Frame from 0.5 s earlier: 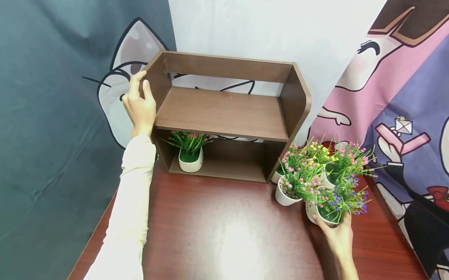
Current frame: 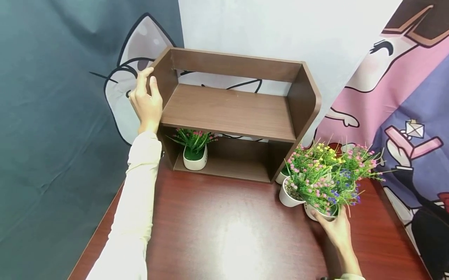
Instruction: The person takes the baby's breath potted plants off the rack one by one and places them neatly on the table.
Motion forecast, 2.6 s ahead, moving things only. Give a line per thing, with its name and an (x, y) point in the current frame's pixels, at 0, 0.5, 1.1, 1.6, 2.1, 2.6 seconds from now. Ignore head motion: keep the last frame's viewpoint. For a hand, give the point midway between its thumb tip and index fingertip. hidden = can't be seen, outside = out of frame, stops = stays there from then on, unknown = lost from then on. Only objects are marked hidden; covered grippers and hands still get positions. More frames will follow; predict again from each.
right hand: (327, 207) (327, 206) (301, 239) (221, 202) (196, 167) unknown

